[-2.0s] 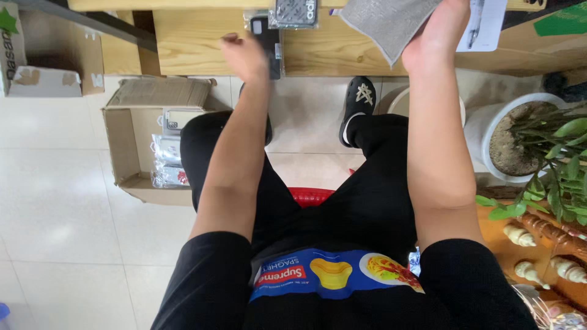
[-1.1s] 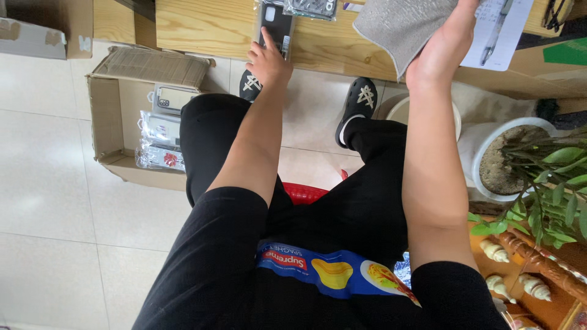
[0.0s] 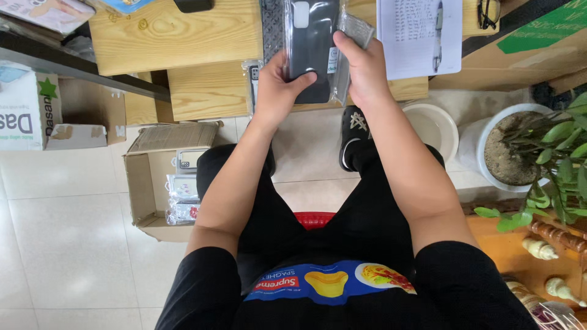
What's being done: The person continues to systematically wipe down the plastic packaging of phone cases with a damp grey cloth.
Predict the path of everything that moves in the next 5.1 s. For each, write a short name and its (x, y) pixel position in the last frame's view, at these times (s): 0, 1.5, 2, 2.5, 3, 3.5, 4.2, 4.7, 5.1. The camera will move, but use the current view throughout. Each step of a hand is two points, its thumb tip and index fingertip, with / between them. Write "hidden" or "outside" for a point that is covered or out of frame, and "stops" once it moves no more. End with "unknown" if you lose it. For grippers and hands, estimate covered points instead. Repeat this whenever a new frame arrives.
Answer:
black phone case in clear plastic bag: (311, 51) (226, 43) (268, 41) (319, 97) (285, 49) (312, 92) (259, 43) (308, 95) (324, 89)
grey cloth: (351, 55) (267, 102) (290, 86) (320, 43) (305, 74) (311, 40) (270, 98) (305, 50) (353, 51)
left hand: (316, 78)/(310, 58) (195, 46)/(203, 20) (242, 53)/(276, 45) (327, 116)/(330, 70) (276, 73)/(278, 43) (316, 99)/(318, 62) (226, 54)/(245, 28) (308, 89)/(312, 57) (317, 105)/(322, 62)
right hand: (337, 38)/(337, 35) (273, 131)/(255, 113) (264, 130)/(255, 92) (324, 57)/(319, 21) (290, 118)/(280, 71) (316, 66)/(305, 26) (265, 135)/(252, 100) (313, 83)/(302, 41) (382, 32)/(347, 31)

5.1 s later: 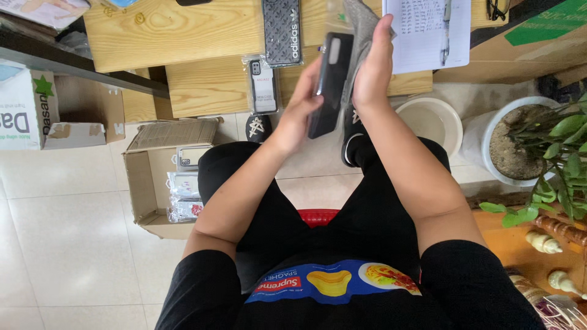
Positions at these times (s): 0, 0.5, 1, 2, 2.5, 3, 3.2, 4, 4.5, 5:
black phone case in clear plastic bag: (330, 85) (282, 42) (296, 103) (292, 106) (293, 109) (291, 97) (293, 108) (294, 115) (282, 90) (293, 110)
grey cloth: (360, 46) (287, 78) (301, 58) (297, 54) (296, 57) (317, 44) (291, 62) (303, 64) (301, 63) (293, 57)
left hand: (323, 103)/(329, 58) (238, 67)/(265, 31) (264, 74)/(300, 52) (292, 100)/(302, 56) (292, 104)/(295, 58) (293, 93)/(282, 30) (307, 95)/(311, 74) (296, 102)/(290, 48) (282, 84)/(270, 23) (294, 95)/(284, 41)
right hand: (391, 25)/(354, 24) (276, 118)/(267, 71) (284, 95)/(279, 54) (302, 93)/(280, 64) (309, 88)/(285, 67) (333, 79)/(309, 41) (292, 109)/(267, 70) (315, 92)/(292, 72) (324, 87)/(295, 61) (296, 75)/(296, 41)

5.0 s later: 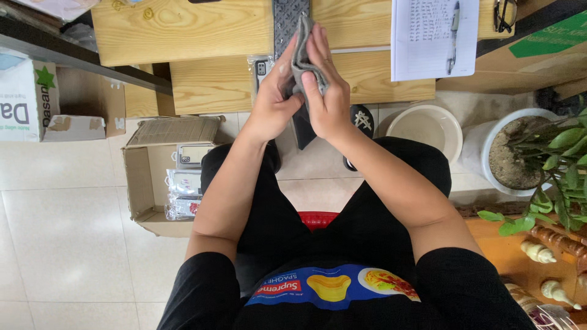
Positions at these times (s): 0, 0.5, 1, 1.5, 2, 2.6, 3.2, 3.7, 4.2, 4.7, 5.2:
black phone case in clear plastic bag: (302, 112) (306, 116) (301, 125) (291, 123) (300, 110) (307, 121) (304, 121) (298, 126) (302, 117) (300, 118) (294, 115)
grey cloth: (306, 60) (322, 54) (304, 71) (314, 64) (310, 79) (321, 68) (297, 75) (295, 77) (326, 44) (292, 66) (313, 54)
left hand: (304, 97)/(297, 42) (308, 100)/(310, 71) (309, 107)/(312, 81) (290, 102)/(289, 44) (300, 90)/(303, 39) (307, 106)/(309, 54) (310, 90)/(304, 47) (234, 71)/(302, 48) (306, 108)/(304, 46) (309, 92)/(307, 58) (294, 96)/(288, 43)
right hand: (308, 77)/(310, 43) (315, 98)/(295, 65) (298, 130)/(272, 96) (332, 95)/(307, 73) (330, 107)/(299, 72) (322, 66)/(325, 31) (305, 120)/(272, 85) (288, 131)/(266, 91) (329, 61)/(334, 28) (294, 112)/(271, 81) (324, 77)/(313, 49)

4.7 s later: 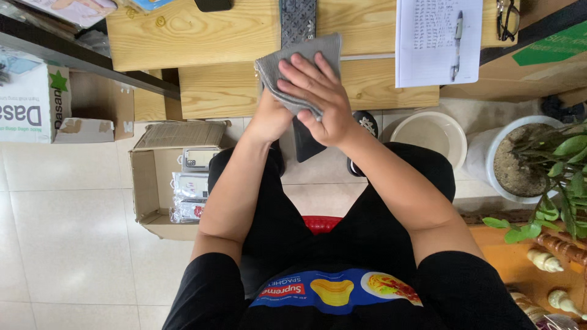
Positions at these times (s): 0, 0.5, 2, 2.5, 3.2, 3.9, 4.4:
black phone case in clear plastic bag: (306, 122) (300, 120) (306, 95) (253, 61) (264, 46) (247, 47) (284, 60)
grey cloth: (300, 72) (320, 60) (323, 56) (307, 86) (310, 81) (345, 62) (340, 76)
left hand: (315, 97)/(313, 65) (301, 101)/(295, 50) (301, 68)/(302, 50) (214, 43)/(218, 29) (247, 48)/(257, 29) (219, 45)/(240, 30) (266, 63)/(270, 69)
right hand: (301, 115)/(279, 86) (330, 82)/(320, 56) (321, 79)/(320, 46) (310, 87)/(302, 71) (308, 138)/(284, 98) (367, 44)/(360, 45) (335, 68)/(331, 58)

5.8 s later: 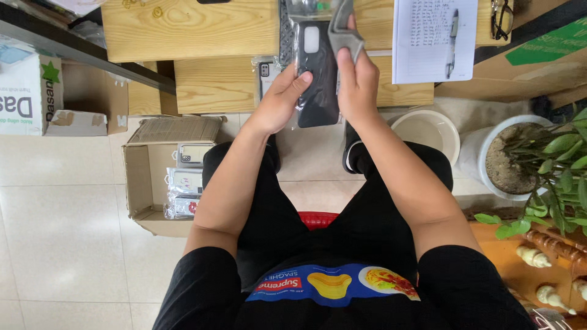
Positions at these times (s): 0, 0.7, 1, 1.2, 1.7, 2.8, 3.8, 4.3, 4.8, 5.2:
black phone case in clear plastic bag: (316, 73) (299, 43) (321, 93) (336, 93) (290, 43) (293, 43) (309, 96) (306, 93) (310, 92) (308, 82)
grey cloth: (344, 35) (305, 80) (329, 46) (358, 35) (298, 83) (297, 90) (327, 61) (319, 62) (322, 62) (351, 52)
left hand: (310, 77)/(323, 62) (262, 54)/(311, 51) (324, 89)/(341, 72) (339, 114)/(352, 82) (262, 57)/(287, 31) (269, 53)/(306, 45) (322, 93)/(335, 83) (320, 90)/(327, 79) (317, 85)/(317, 63) (309, 86)/(301, 44)
right hand: (345, 54)/(352, 24) (278, 121)/(274, 80) (323, 77)/(321, 35) (360, 46)/(358, 16) (280, 127)/(275, 89) (292, 135)/(281, 99) (314, 98)/(296, 62) (303, 107)/(287, 72) (317, 100)/(297, 70) (359, 47)/(358, 73)

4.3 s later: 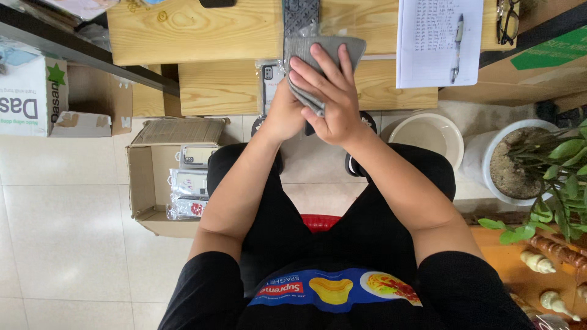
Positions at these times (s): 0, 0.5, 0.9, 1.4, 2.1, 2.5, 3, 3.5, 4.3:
black phone case in clear plastic bag: (309, 99) (313, 97) (312, 88) (313, 103) (260, 49) (252, 54) (297, 65) (301, 57) (301, 80)
grey cloth: (323, 69) (325, 68) (355, 58) (327, 53) (298, 92) (320, 97) (360, 58) (315, 46) (322, 43)
left hand: (323, 96)/(330, 85) (320, 91)/(320, 69) (312, 92)/(305, 50) (295, 81)/(319, 70) (212, 40)/(228, 21) (194, 45)/(207, 18) (291, 63)/(291, 48) (289, 66)/(316, 44) (277, 55)/(308, 39)
right hand: (306, 114)/(290, 78) (321, 106)/(300, 76) (362, 53)/(361, 78) (304, 103)/(298, 60) (286, 131)/(279, 119) (353, 67)/(352, 73) (388, 55)/(375, 49) (302, 82)/(316, 41) (310, 93)/(303, 50)

